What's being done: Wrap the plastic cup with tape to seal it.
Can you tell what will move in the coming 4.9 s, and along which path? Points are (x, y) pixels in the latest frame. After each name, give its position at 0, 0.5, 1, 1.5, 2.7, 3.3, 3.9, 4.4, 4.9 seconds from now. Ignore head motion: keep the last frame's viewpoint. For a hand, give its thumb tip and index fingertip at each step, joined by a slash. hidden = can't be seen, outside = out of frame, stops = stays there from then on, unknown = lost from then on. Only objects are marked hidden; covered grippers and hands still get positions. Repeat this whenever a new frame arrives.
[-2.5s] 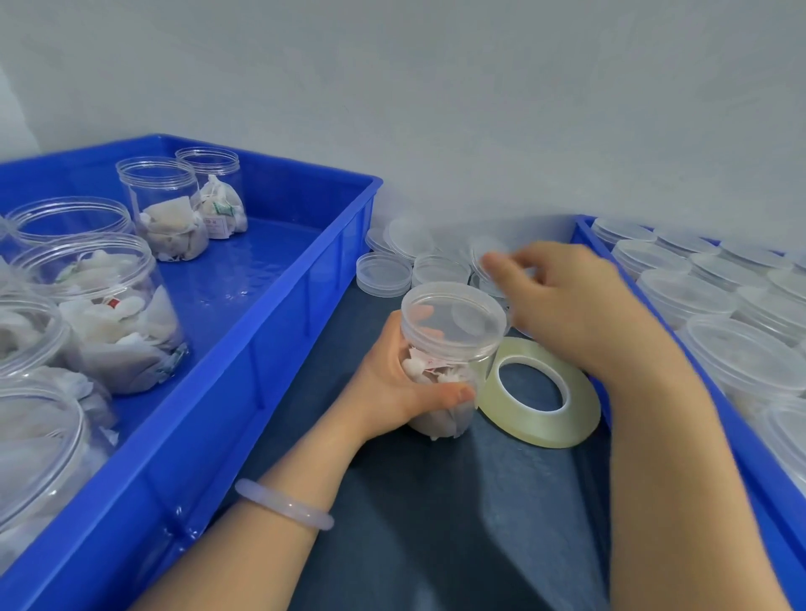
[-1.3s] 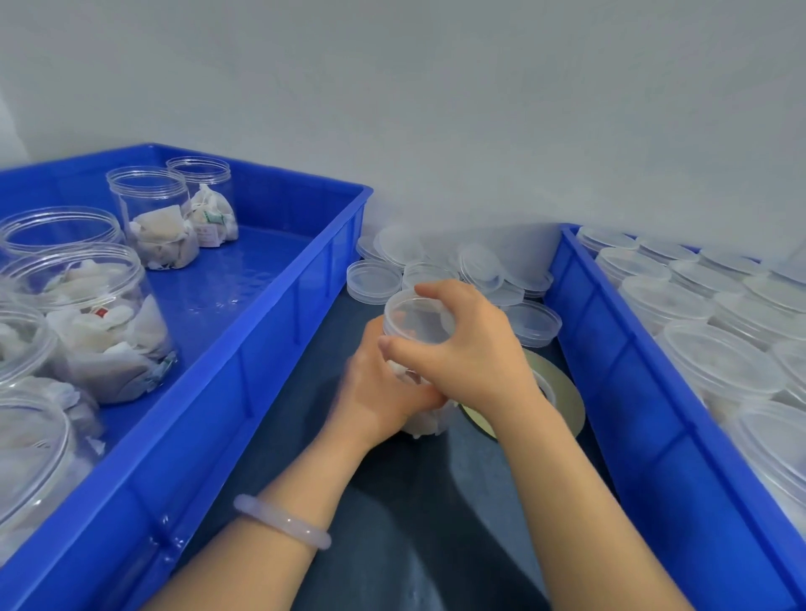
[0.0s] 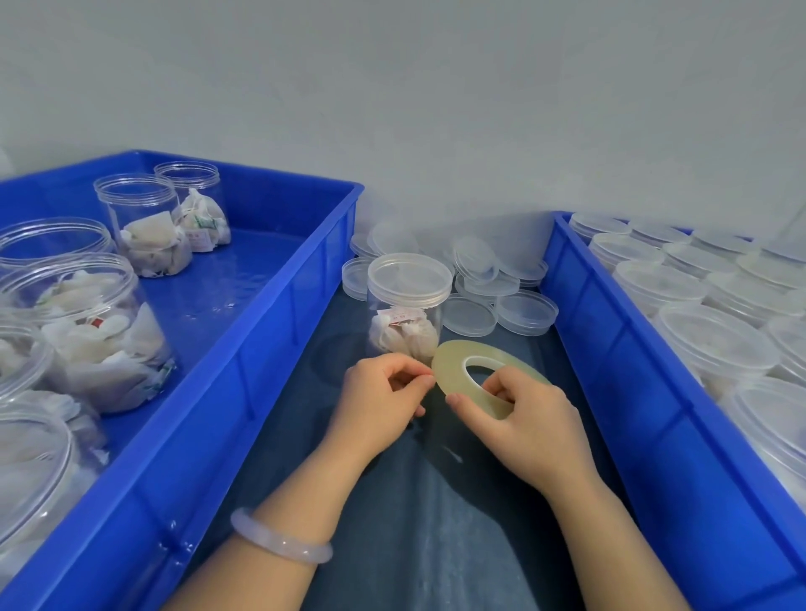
clear plastic cup with white sachets: (405, 317) (405, 317) (405, 317) (405, 317) (415, 342) (370, 318) (417, 344) (415, 347) (404, 353)
clear round plastic lid: (409, 277) (409, 277) (409, 277) (409, 277) (421, 289) (345, 263) (421, 289) (418, 290) (407, 293)
yellowish tape roll: (491, 380) (491, 380) (498, 372) (497, 322) (502, 317) (528, 350) (506, 318) (512, 336) (510, 351)
left hand: (428, 377)/(435, 375) (427, 378)/(433, 386) (440, 389)/(437, 395) (447, 304)/(400, 236) (462, 322)/(423, 258) (371, 269)/(354, 255) (461, 340)/(419, 248) (451, 317)/(413, 254) (419, 316)/(408, 256)
right hand: (452, 396)/(486, 404) (449, 397)/(480, 404) (454, 385)/(445, 351) (481, 308)/(471, 314) (446, 312)/(460, 322) (490, 283)/(488, 299) (449, 313)/(453, 331) (444, 306)/(455, 324) (452, 313)/(462, 309)

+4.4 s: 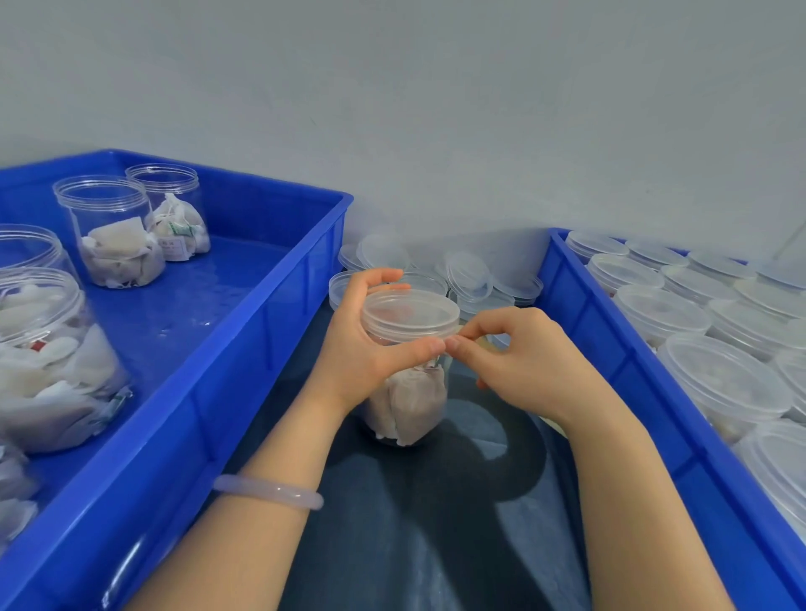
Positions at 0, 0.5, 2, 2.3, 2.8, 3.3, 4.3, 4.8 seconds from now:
clear plastic cup with white sachets: (407, 380) (394, 388) (390, 380) (384, 382) (379, 381) (379, 384) (390, 379) (380, 375)
clear round plastic lid: (411, 314) (398, 317) (397, 309) (395, 311) (391, 311) (390, 313) (411, 308) (396, 305)
yellowish tape roll: (514, 372) (511, 389) (489, 356) (494, 376) (490, 370) (483, 373) (503, 384) (495, 381)
left hand: (447, 348)/(406, 275) (411, 347)/(400, 277) (424, 315)/(398, 309) (416, 317)/(397, 281) (428, 325)/(393, 277) (404, 323)/(393, 284) (451, 330)/(413, 291) (427, 319)/(389, 309)
right hand: (439, 334)/(450, 353) (448, 344)/(458, 337) (445, 330)/(455, 324) (437, 326)/(450, 335) (434, 330)/(445, 336) (434, 322)/(442, 334) (433, 332)/(445, 293) (445, 324)/(452, 317)

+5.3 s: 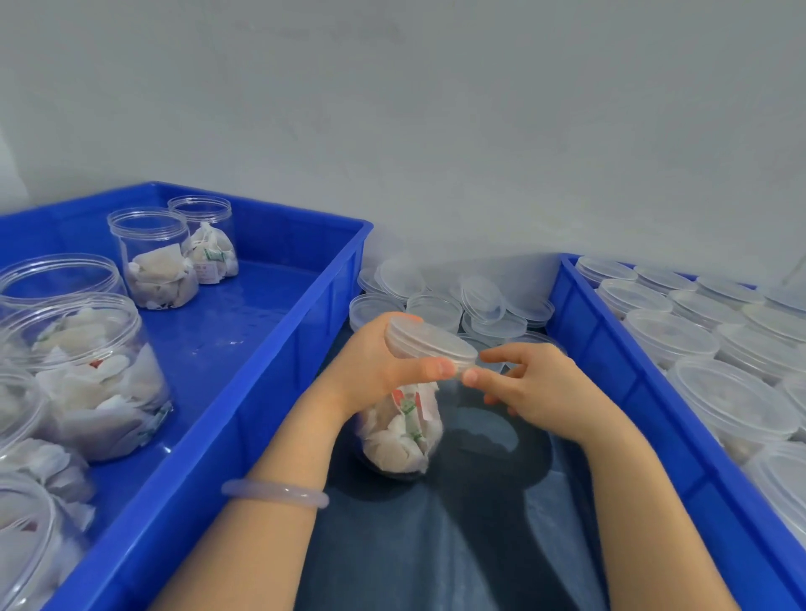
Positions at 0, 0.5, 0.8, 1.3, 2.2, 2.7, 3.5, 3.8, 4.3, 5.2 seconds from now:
clear plastic cup with white sachets: (405, 407) (423, 405) (428, 413) (425, 414) (428, 447) (415, 437) (397, 440) (402, 443) (406, 442) (429, 429)
clear round plastic lid: (431, 341) (439, 343) (429, 344) (418, 348) (445, 367) (417, 354) (403, 352) (415, 359) (422, 361) (436, 366)
yellowish tape roll: (504, 391) (527, 410) (516, 405) (508, 377) (523, 419) (514, 398) (494, 416) (497, 414) (494, 404) (489, 385)
left hand: (459, 365)/(455, 345) (462, 365)/(424, 303) (479, 385)/(442, 322) (454, 391)/(468, 331) (484, 406)/(481, 375) (455, 388)/(475, 336) (445, 383)/(456, 357) (451, 393)/(461, 368) (475, 394)/(478, 355) (472, 402)/(491, 350)
right hand: (463, 365)/(469, 349) (469, 371)/(466, 343) (441, 372)/(443, 341) (467, 372)/(460, 348) (451, 384)/(444, 356) (449, 374)/(442, 348) (439, 384)/(429, 365) (435, 382)/(434, 365) (442, 377)/(438, 365) (439, 396)/(454, 354)

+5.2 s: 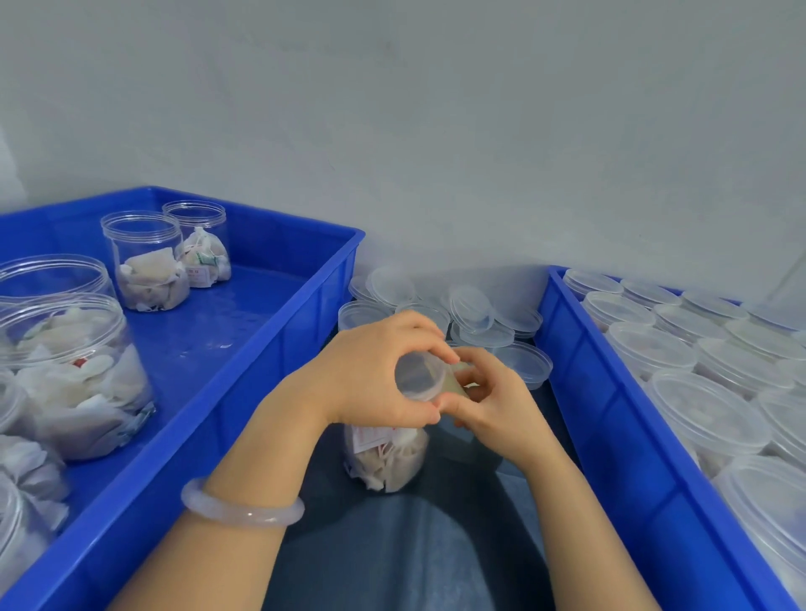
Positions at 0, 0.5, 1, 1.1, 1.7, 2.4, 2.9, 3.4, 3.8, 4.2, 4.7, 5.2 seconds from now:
clear plastic cup with white sachets: (390, 431) (394, 451) (397, 454) (396, 453) (402, 451) (398, 462) (388, 444) (388, 444) (388, 408) (389, 407) (390, 410) (395, 415)
clear round plastic lid: (417, 373) (434, 374) (416, 377) (414, 376) (414, 373) (428, 372) (414, 365) (399, 356) (395, 353) (394, 353) (393, 354) (397, 359)
yellowish tape roll: (469, 393) (472, 397) (478, 411) (473, 404) (478, 396) (477, 412) (524, 420) (515, 444) (520, 455) stops
left hand: (450, 409)/(471, 358) (445, 396)/(461, 366) (448, 427)/(457, 378) (446, 424)/(461, 364) (453, 405)/(467, 354) (447, 376)/(445, 370) (440, 369)/(441, 370) (380, 302)/(392, 283) (343, 332)/(385, 340) (340, 336)/(384, 343) (340, 338)/(387, 344) (347, 338)/(393, 345)
right hand: (418, 402)/(436, 362) (438, 397)/(447, 388) (434, 398)/(436, 410) (441, 406)/(440, 421) (430, 391)/(434, 397) (447, 394)/(433, 393) (469, 415)/(457, 419) (434, 435)/(426, 422) (430, 404)/(429, 375) (432, 387)/(430, 382) (448, 382)/(443, 391) (446, 370)/(441, 373)

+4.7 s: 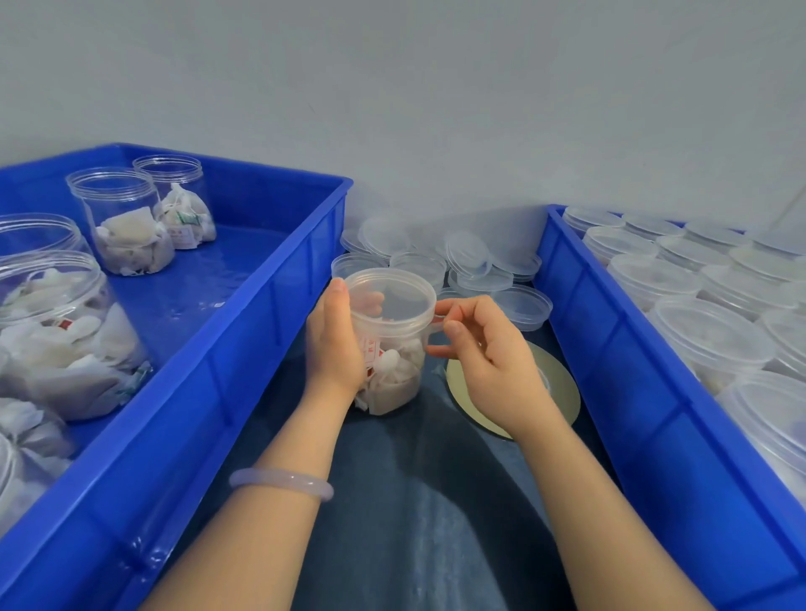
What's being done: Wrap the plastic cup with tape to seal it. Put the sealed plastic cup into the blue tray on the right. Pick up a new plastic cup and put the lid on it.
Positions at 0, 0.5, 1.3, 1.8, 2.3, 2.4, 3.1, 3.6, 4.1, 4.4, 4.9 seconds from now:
clear plastic cup with white sachets: (389, 349) (395, 353) (389, 364) (392, 365) (458, 365) (600, 323) outside outside outside outside hidden
clear round plastic lid: (389, 297) (394, 302) (397, 313) (398, 315) (462, 280) (593, 201) outside outside outside outside hidden
left hand: (333, 284)/(383, 290) (341, 284)/(389, 290) (388, 269)/(404, 253) (379, 262)/(415, 270) (430, 244)/(471, 223) (505, 203)/(576, 157) outside outside outside/(765, 342) outside/(756, 341) (389, 252)/(398, 228)
right hand: (447, 322)/(443, 330) (445, 311)/(440, 314) (446, 235)/(412, 273) (448, 271)/(405, 275) (513, 267)/(478, 237) (639, 219)/(595, 164) outside outside (769, 363)/(767, 353) (755, 337)/(715, 335) (413, 229)/(384, 215)

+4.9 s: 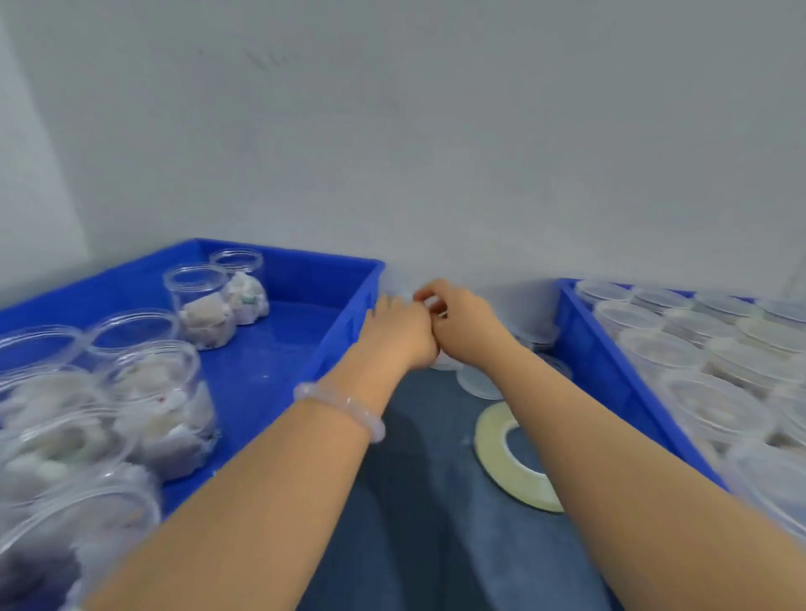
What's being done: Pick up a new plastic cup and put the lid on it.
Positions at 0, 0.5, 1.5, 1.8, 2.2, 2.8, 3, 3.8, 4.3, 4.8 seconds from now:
clear plastic cup with white sachets: (141, 365) (141, 365) (423, 396) (430, 408) (429, 404) (440, 411) (436, 413) (434, 422) stops
clear round plastic lid: (480, 382) (480, 382) (480, 382) (480, 382) (478, 381) (447, 360) (438, 362) (436, 369) stops
left hand: (416, 333)/(423, 310) (174, 332)/(163, 334) (408, 292)/(410, 304) (396, 339)/(424, 349) (387, 357)/(416, 346) (400, 356)/(427, 346) (390, 350)/(429, 352) (389, 362)/(426, 371) (388, 359)/(430, 369) (385, 361)/(427, 364)
right hand: (436, 315)/(412, 303) (174, 338)/(184, 346) (395, 392)/(438, 334) (470, 401)/(448, 373) (471, 388)/(469, 398) (448, 335)/(449, 327) (411, 359)/(412, 341) (408, 395)/(407, 350) (407, 394)/(408, 351) (429, 398)/(427, 352)

